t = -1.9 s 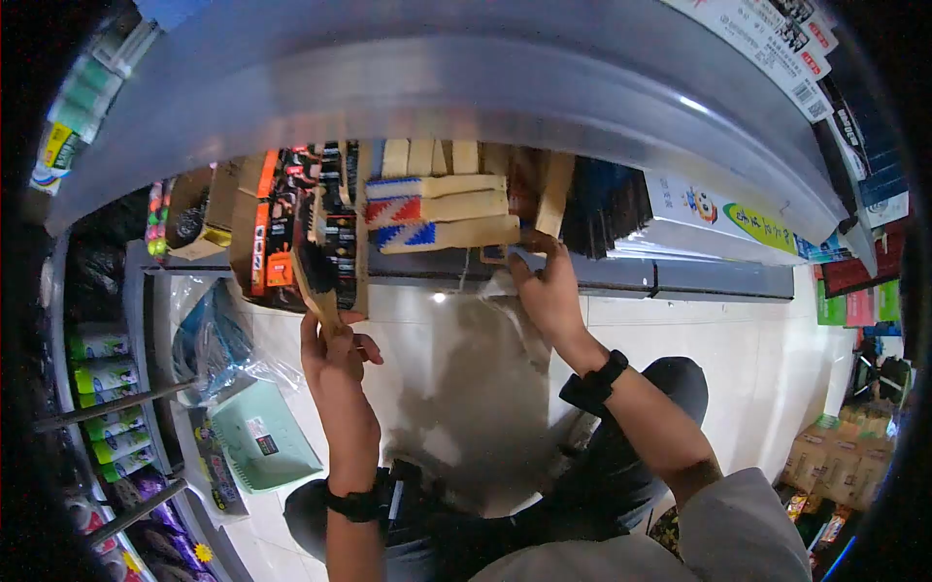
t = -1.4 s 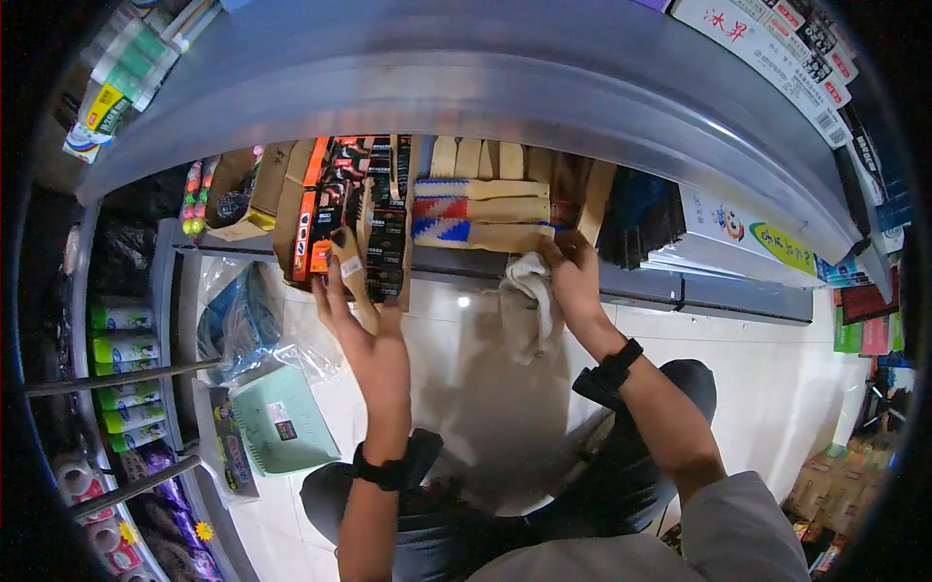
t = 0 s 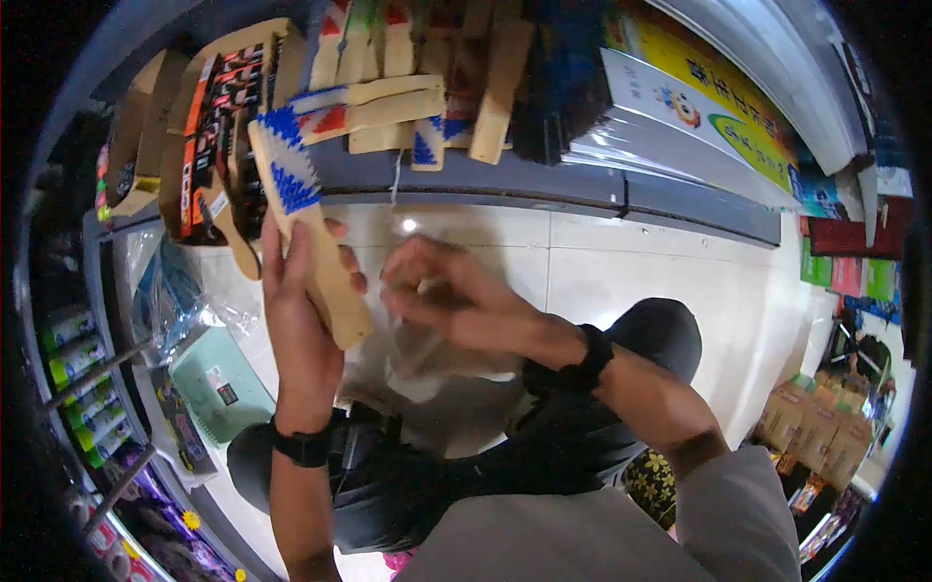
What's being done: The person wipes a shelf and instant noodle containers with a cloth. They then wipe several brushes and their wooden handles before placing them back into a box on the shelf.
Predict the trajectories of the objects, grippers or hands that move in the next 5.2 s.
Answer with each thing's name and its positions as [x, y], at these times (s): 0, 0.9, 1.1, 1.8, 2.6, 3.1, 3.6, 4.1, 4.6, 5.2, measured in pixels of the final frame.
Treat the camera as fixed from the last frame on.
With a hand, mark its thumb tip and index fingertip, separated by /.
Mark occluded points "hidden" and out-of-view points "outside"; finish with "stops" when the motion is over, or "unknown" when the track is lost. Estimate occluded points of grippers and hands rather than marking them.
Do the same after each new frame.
grey cleaning cloth: [425, 332] [402, 193] [363, 214] [333, 239] [350, 212] [366, 214] [425, 157] [497, 138] [361, 207] [411, 190]
blue-bristled wooden scrub brush: [309, 226] [315, 318] [317, 333] [297, 153] [282, 132] [315, 134] [318, 207] [403, 213] [306, 145] [320, 175]
left hand: [298, 227]/[302, 201] [281, 278]/[288, 246] [277, 284]/[286, 255] [310, 301]/[362, 294] [316, 284]/[315, 258] [338, 273]/[357, 266] [314, 229]/[356, 222] [420, 259]/[459, 306] [272, 238]/[311, 214] [316, 220]/[363, 233]
right hand: [393, 300]/[394, 289] [403, 289]/[424, 218] [394, 276]/[428, 190] [361, 303]/[365, 227] [384, 262]/[394, 203] [384, 242]/[389, 192] [457, 177]/[417, 176] [506, 141]/[470, 135] [407, 294]/[393, 221] [420, 252]/[411, 211]

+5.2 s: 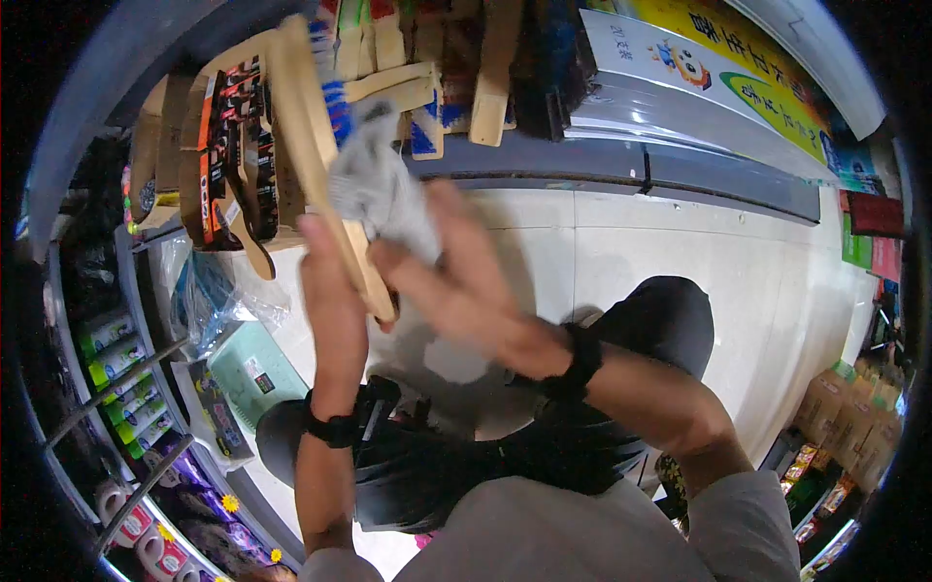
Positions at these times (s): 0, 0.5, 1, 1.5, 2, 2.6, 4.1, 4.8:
grey cleaning cloth: [382, 189] [345, 228] [339, 259] [386, 166] [400, 133] [418, 199] [401, 228] [385, 289]
blue-bristled wooden scrub brush: [323, 175] [290, 185] [291, 193] [257, 256] [247, 287] [280, 258] [320, 294] [301, 224]
red-bristled wooden scrub brush: [393, 97] [393, 97] [393, 97] [393, 97] [393, 97] [323, 101] [274, 244] [331, 211]
left hand: [298, 227]/[352, 232] [294, 246]/[321, 207] [297, 237]/[320, 215] [276, 257]/[272, 239] [269, 297]/[273, 282] [304, 260]/[312, 250] [282, 244]/[327, 226] [318, 246]/[341, 222]
right hand: [393, 251]/[387, 208] [367, 317]/[349, 242] [381, 321]/[363, 273] [382, 170]/[411, 130] [391, 132]/[417, 95] [433, 174]/[457, 157] [453, 186]/[421, 167] [389, 289]/[361, 243]

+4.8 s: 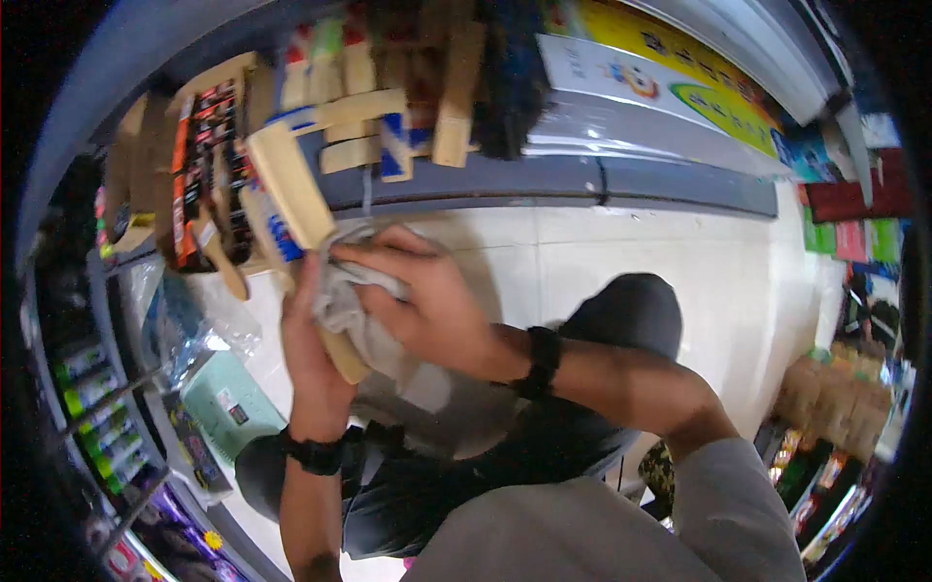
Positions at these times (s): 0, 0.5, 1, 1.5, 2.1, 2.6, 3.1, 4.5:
grey cleaning cloth: [364, 298] [358, 285] [334, 263] [339, 260] [337, 308] [405, 251] [575, 185] [537, 134]
blue-bristled wooden scrub brush: [280, 240] [369, 240] [354, 232] [352, 265] [373, 275] [467, 160] [485, 65] hidden
red-bristled wooden scrub brush: [310, 226] [315, 186] [303, 190] [289, 195] [299, 237] [431, 151] [520, 70] hidden
red-bristled wooden scrub brush: [459, 95] [459, 95] [459, 95] [459, 95] [459, 95] [459, 95] hidden [348, 213]
left hand: [297, 261]/[317, 239] [318, 294]/[339, 275] [275, 299]/[269, 268] [274, 296]/[275, 281] [267, 286]/[298, 253] [293, 188]/[389, 149] [478, 161]/[473, 130] [264, 300]/[255, 265]
right hand: [367, 298]/[340, 255] [381, 254]/[373, 219] [344, 310]/[358, 238] [347, 304]/[362, 240] [340, 364]/[349, 295] [376, 291]/[374, 234] [552, 187]/[566, 147] [557, 227]/[537, 131]

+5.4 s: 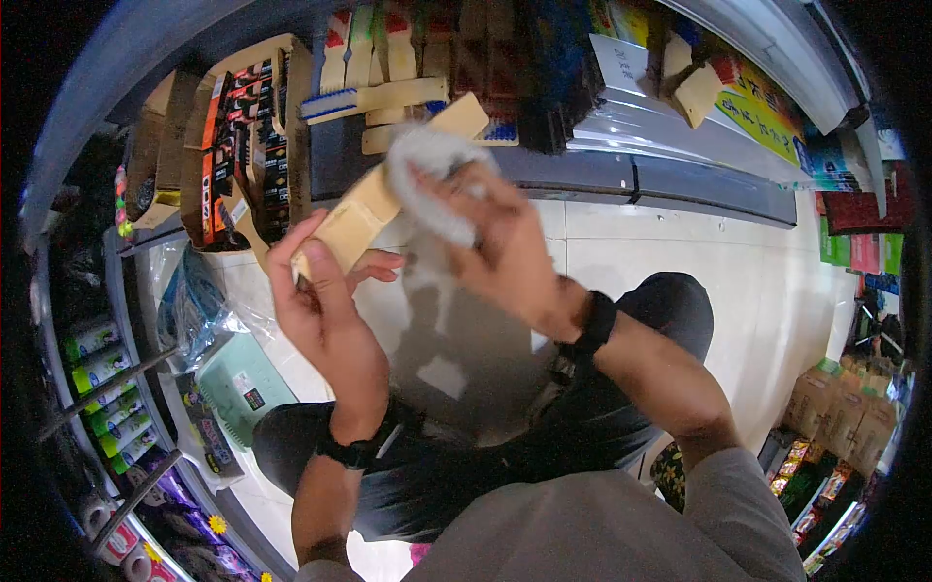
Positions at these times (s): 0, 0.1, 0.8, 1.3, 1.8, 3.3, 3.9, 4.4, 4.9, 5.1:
grey cleaning cloth: [434, 178] [407, 225] [408, 247] [465, 147] [465, 215] [690, 208] [622, 169] [548, 220] [544, 221] [565, 196]
red-bristled wooden scrub brush: [386, 189] [415, 186] [446, 201] [390, 158] [479, 134] [677, 80] [690, 84] stops
blue-bristled wooden scrub brush: [374, 97] [374, 97] [374, 97] [374, 97] [374, 97] [374, 97] [374, 97] [378, 99] [366, 84] [392, 80]
left hand: [308, 242]/[318, 217] [323, 238]/[326, 217] [338, 238]/[348, 222] [260, 228]/[289, 206] [391, 219]/[409, 204] [654, 110]/[615, 69] [508, 100]/[504, 69] [372, 125]/[375, 89] [370, 101]/[362, 76] [390, 84]/[380, 57]
right hand: [443, 249]/[413, 168] [433, 278]/[391, 206] [434, 315]/[376, 260] [468, 207]/[462, 132] [431, 225]/[439, 192] [662, 259]/[714, 181] [602, 183]/[607, 133] [521, 224]/[516, 177] [519, 223]/[515, 179] [544, 199]/[554, 149]

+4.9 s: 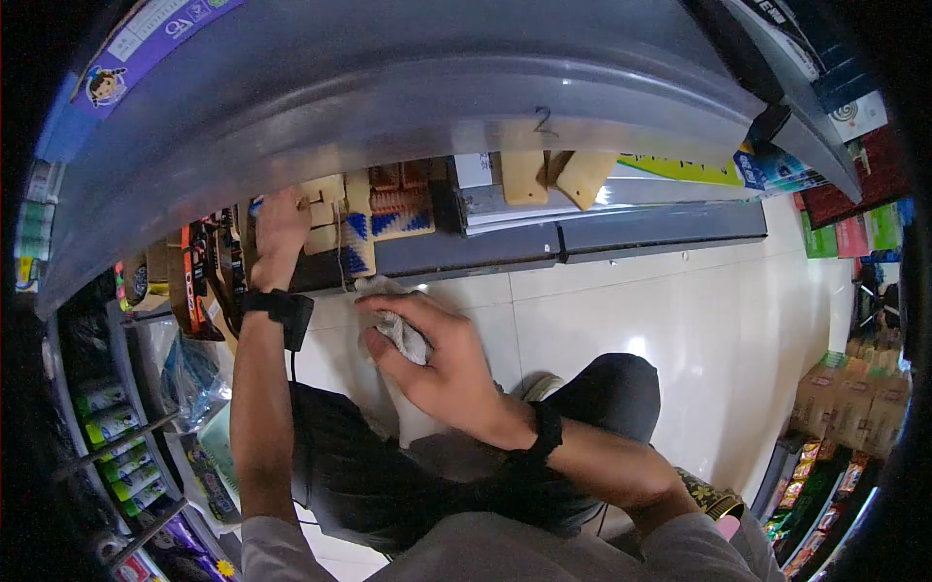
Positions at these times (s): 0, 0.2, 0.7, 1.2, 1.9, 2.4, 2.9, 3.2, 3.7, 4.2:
grey cleaning cloth: [398, 335] [409, 314] [379, 280] [386, 278] [415, 245] [413, 274] [406, 275] [387, 294] [417, 309] [458, 306]
blue-bristled wooden scrub brush: [299, 194] [304, 202] [358, 253] [345, 266] [335, 245] [360, 254] [370, 273] [362, 259] [372, 229] [425, 193]
left hand: [302, 210]/[295, 186] [301, 208]/[291, 183] [384, 278]/[385, 230] [376, 278]/[374, 229] [280, 245]/[328, 203] [284, 274]/[317, 236] [363, 308]/[320, 268] [363, 301]/[315, 256] [371, 267]/[314, 228] [453, 227]/[421, 167]
right hand: [375, 340]/[371, 304] [388, 320]/[398, 273] [365, 327]/[358, 266] [379, 331]/[355, 278] [404, 267]/[404, 222] [409, 298]/[404, 236] [416, 309]/[402, 243] [397, 336]/[368, 278] [398, 316]/[415, 275] [408, 334]/[447, 306]

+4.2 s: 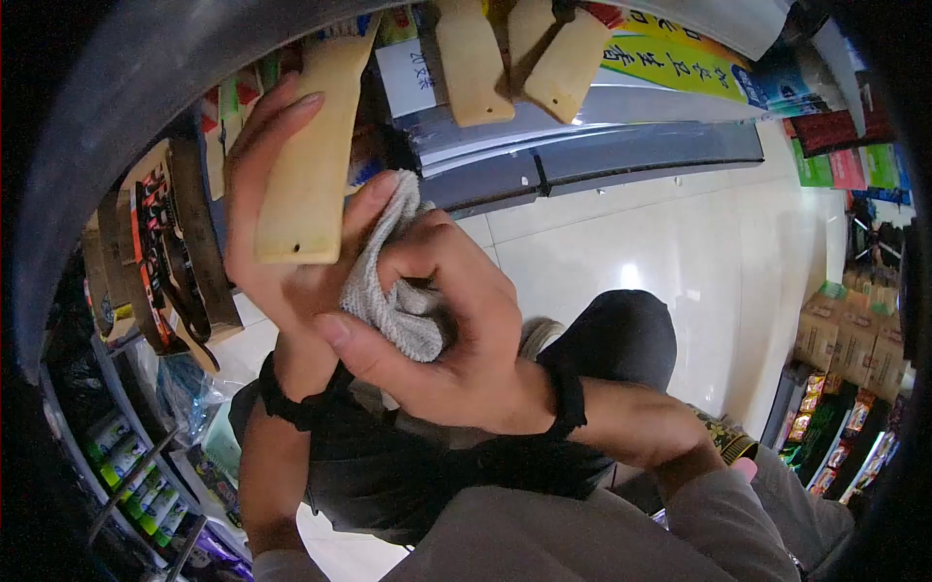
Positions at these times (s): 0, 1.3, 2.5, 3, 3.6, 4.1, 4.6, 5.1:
grey cleaning cloth: [396, 284] [347, 272] [365, 415] [393, 446] [374, 405] [358, 364] [339, 381] [356, 406]
blue-bristled wooden scrub brush: [320, 131] [470, 73] stops
blue-bristled wooden scrub brush: [278, 186] [278, 186] [288, 398] [300, 411] [405, 333] [357, 330] [325, 351] [267, 309]
left hand: [382, 170]/[315, 98] [311, 220]/[295, 207] [180, 344]/[217, 313] [196, 361]/[223, 330] [306, 369]/[284, 313] [333, 346]/[338, 300] [290, 342]/[307, 305] [193, 274]/[223, 224]
right hand: [333, 335]/[379, 286] [314, 278]/[341, 261] [293, 372]/[310, 365] [322, 402]/[329, 383] [449, 351]/[437, 331] [341, 377]/[339, 333] [334, 388]/[341, 385] [347, 398]/[350, 394]

